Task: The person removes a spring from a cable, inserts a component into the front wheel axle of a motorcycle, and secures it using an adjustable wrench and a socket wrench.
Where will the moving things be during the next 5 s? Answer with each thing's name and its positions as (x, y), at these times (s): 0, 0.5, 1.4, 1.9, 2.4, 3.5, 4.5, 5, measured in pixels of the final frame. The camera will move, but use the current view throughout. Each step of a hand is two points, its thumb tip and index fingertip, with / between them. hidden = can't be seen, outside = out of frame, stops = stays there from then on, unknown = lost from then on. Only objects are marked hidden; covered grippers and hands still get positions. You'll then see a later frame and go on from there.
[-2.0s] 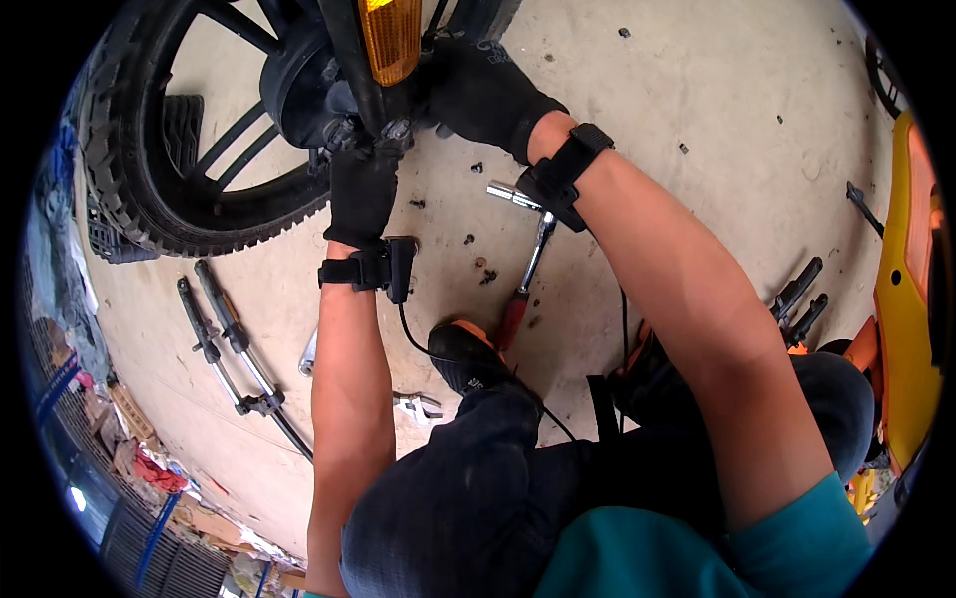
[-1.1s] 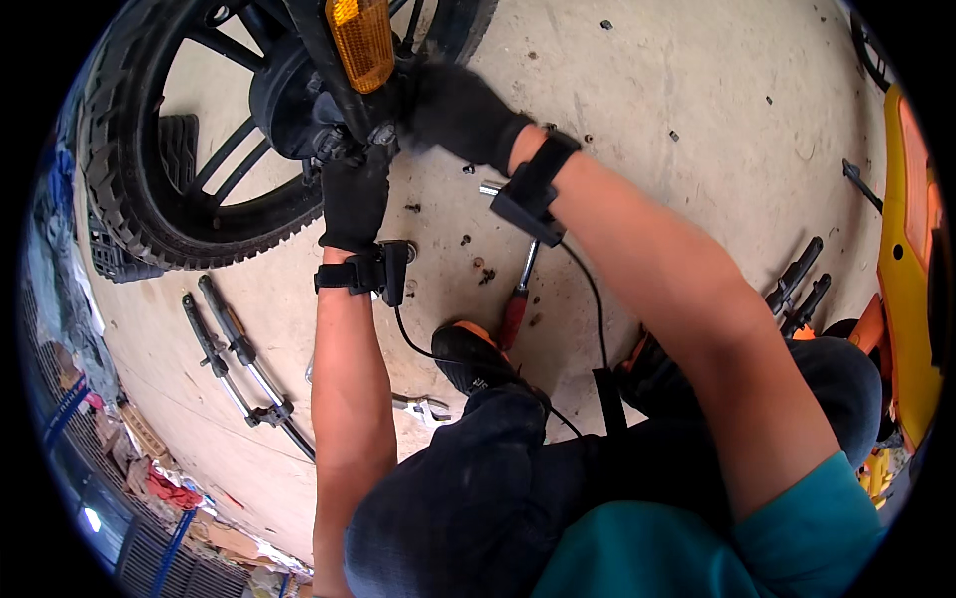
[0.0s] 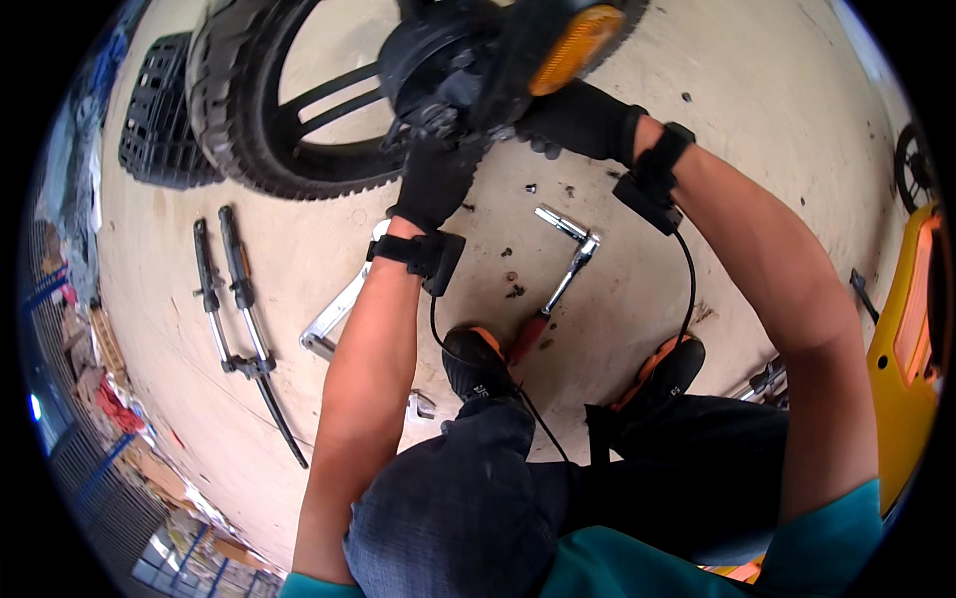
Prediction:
small metal cable adjuster nut: (468, 208) hidden hidden hidden hidden hidden (480, 231) (475, 142)
thin black brake cable: hidden (501, 131) (535, 137) (524, 139) (514, 141) hidden (506, 133) (506, 128)
left hand: (488, 141)/(479, 135) (480, 152)/(483, 146) (515, 137)/(513, 106) (509, 134)/(490, 117) (494, 138)/(493, 117) (495, 143)/(499, 127) (480, 217)/(473, 202) (479, 153)/(470, 130)
right hand: (505, 119)/(516, 132) (531, 112)/(529, 128) (551, 123)/(542, 127) (546, 126)/(529, 110) (540, 130)/(526, 120) (540, 132)/(525, 112) (516, 141)/(513, 125) (522, 124)/(510, 116)

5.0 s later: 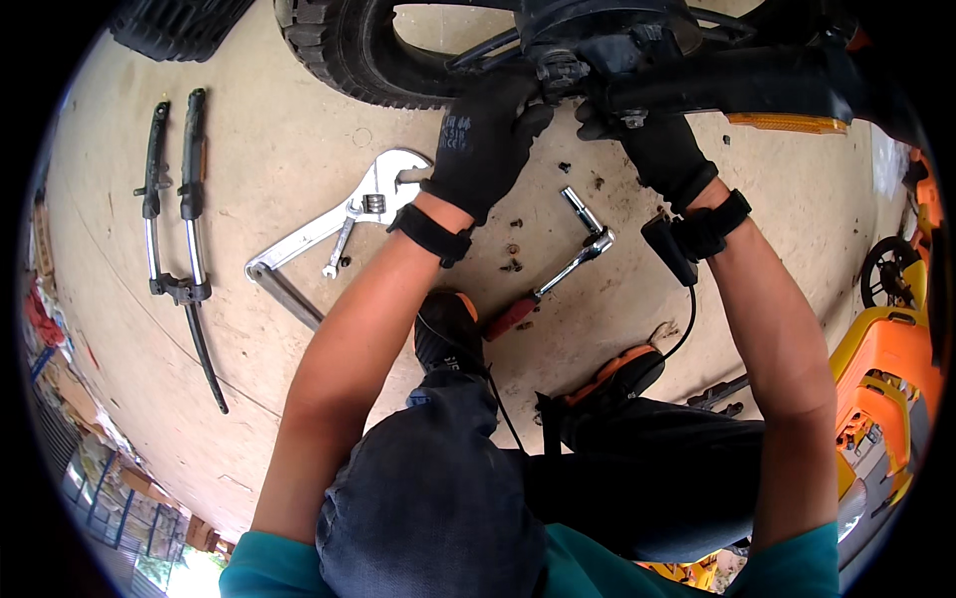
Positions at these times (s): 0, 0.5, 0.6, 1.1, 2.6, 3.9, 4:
left hand: (543, 116)/(544, 89) (565, 111)/(575, 85) (563, 109)/(580, 83) (555, 113)/(550, 76) (527, 103)/(541, 98) stops

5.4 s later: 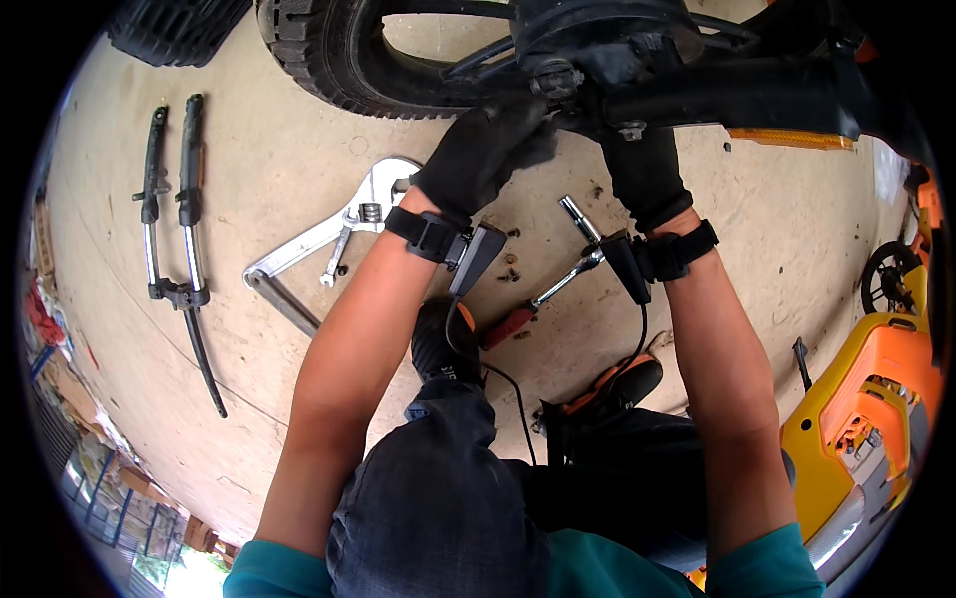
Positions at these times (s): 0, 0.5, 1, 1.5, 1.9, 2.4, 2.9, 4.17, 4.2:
left hand: (538, 100)/(554, 114) (531, 90)/(547, 122) (539, 105)/(554, 128) (533, 98)/(549, 111) (526, 88)/(548, 111) (549, 108)/(558, 132) (538, 103)/(550, 109) stops

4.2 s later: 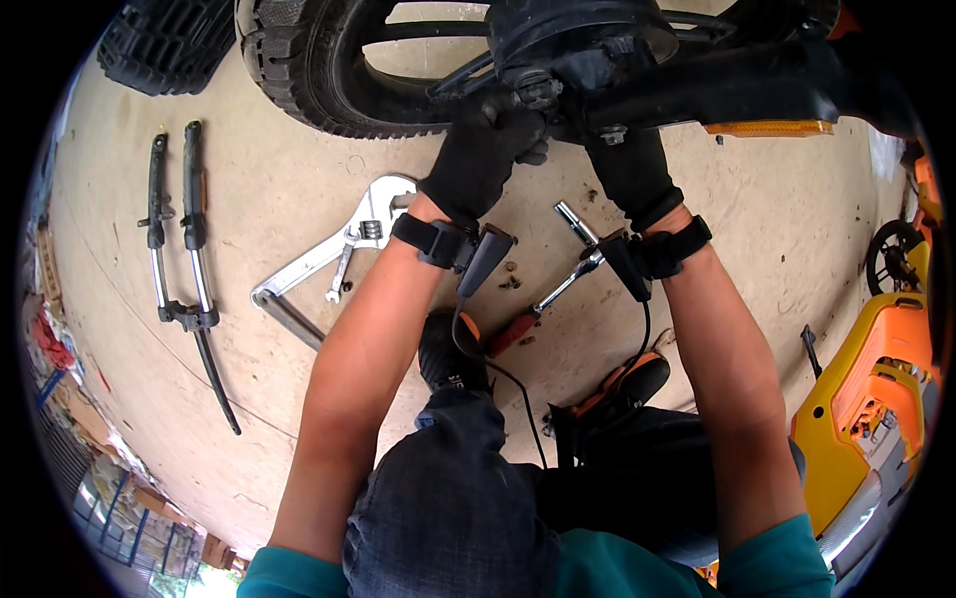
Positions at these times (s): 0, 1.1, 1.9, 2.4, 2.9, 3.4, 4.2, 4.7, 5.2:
thin black brake cable: hidden (566, 118) (563, 116) (539, 116) (534, 108) hidden hidden hidden hidden
left hand: (534, 109)/(542, 119) (530, 107)/(552, 129) (536, 111)/(551, 122) (529, 113)/(544, 133) (532, 132)/(539, 139) (521, 111)/(544, 123) (503, 125)/(496, 102) unknown
right hand: (573, 122)/(569, 98) (578, 129)/(571, 106) (580, 135)/(574, 110) (552, 128)/(548, 132) (542, 122)/(529, 122) (557, 140)/(538, 112) (566, 119)/(511, 102) (616, 85)/(554, 43) (625, 64)/(579, 35)

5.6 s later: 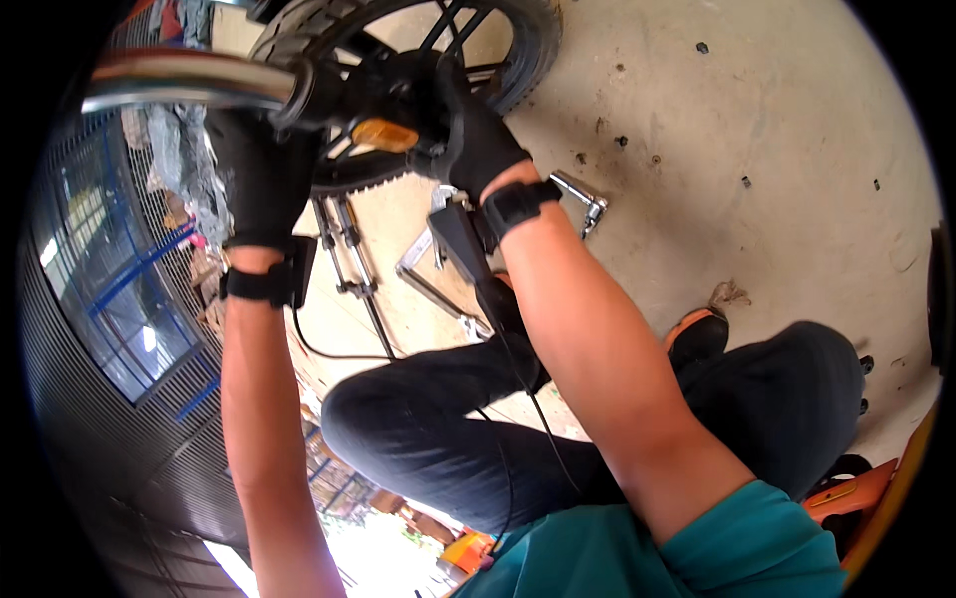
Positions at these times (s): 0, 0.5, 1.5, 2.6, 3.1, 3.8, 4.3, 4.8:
black motorcycle front wheel: (391, 75) (417, 108) (429, 60) (410, 83) stops
left hand: (318, 118)/(259, 88) (310, 91)/(250, 64) (329, 97)/(256, 78) (343, 184)/(321, 179) (468, 117)/(500, 120) (467, 108)/(498, 119) (475, 105)/(496, 107) (485, 108)/(500, 98)
right hand: (415, 97)/(411, 68) (413, 45)/(368, 78) (460, 74)/(453, 87) (480, 59)/(481, 84) (491, 61)/(492, 92) (488, 66)/(488, 95) (480, 73)/(485, 102) (529, 106)/(529, 99)

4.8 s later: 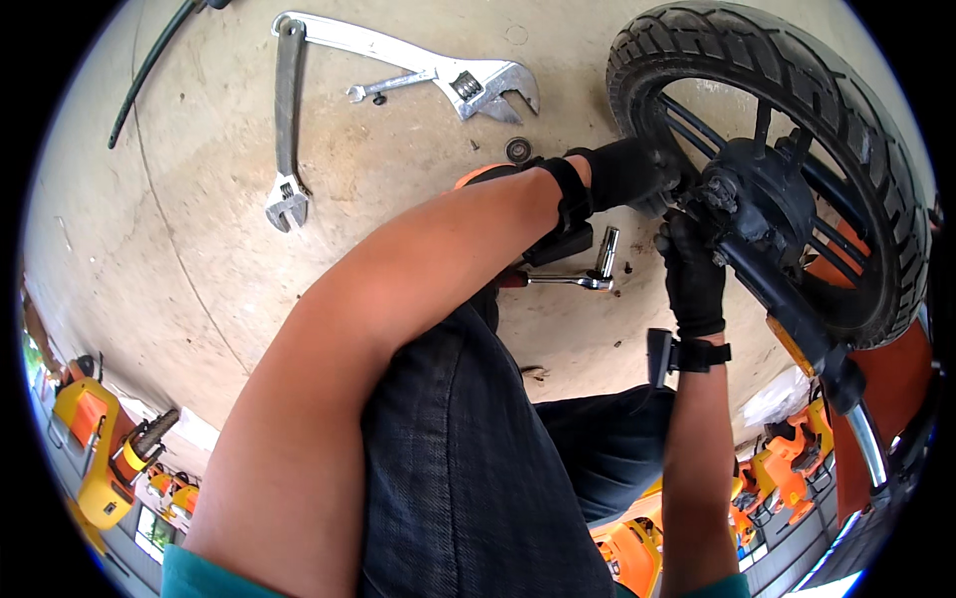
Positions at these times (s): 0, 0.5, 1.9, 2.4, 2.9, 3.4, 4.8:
left hand: (677, 182)/(678, 185) (683, 177)/(666, 196) (678, 174)/(666, 200) (674, 174)/(695, 175) (719, 191)/(714, 171) (727, 200)/(709, 173) (481, 101)/(477, 107)
right hand: (676, 225)/(674, 212) (668, 209)/(668, 193) (668, 220)/(665, 207) (716, 216)/(682, 181) (718, 201)/(694, 168) (703, 183)/(687, 169) (589, 295)/(577, 299)

